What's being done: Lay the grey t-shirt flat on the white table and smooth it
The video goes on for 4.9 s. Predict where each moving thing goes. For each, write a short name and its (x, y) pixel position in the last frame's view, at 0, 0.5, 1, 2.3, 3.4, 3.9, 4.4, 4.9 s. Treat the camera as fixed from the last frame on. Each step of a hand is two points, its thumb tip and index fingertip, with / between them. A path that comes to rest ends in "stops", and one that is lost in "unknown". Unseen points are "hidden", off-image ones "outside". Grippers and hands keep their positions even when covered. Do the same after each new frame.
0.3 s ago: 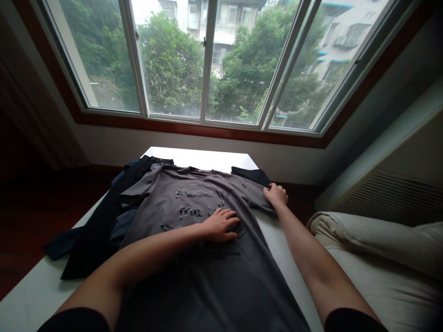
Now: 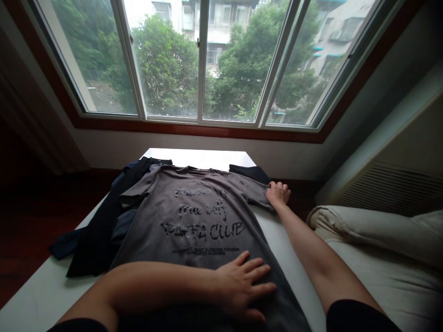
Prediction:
left hand: (269, 326)/(277, 286) outside outside (236, 194)/(235, 186) (238, 191)/(234, 184) (240, 195)/(239, 184) (242, 197)/(244, 187) (215, 183)/(219, 179)
right hand: (270, 188)/(271, 186) (280, 175)/(277, 174) (266, 188)/(274, 181) (274, 173)/(270, 170) (271, 177)/(269, 171) (266, 171)/(261, 167) (234, 173)/(231, 169) (230, 184)/(228, 185)

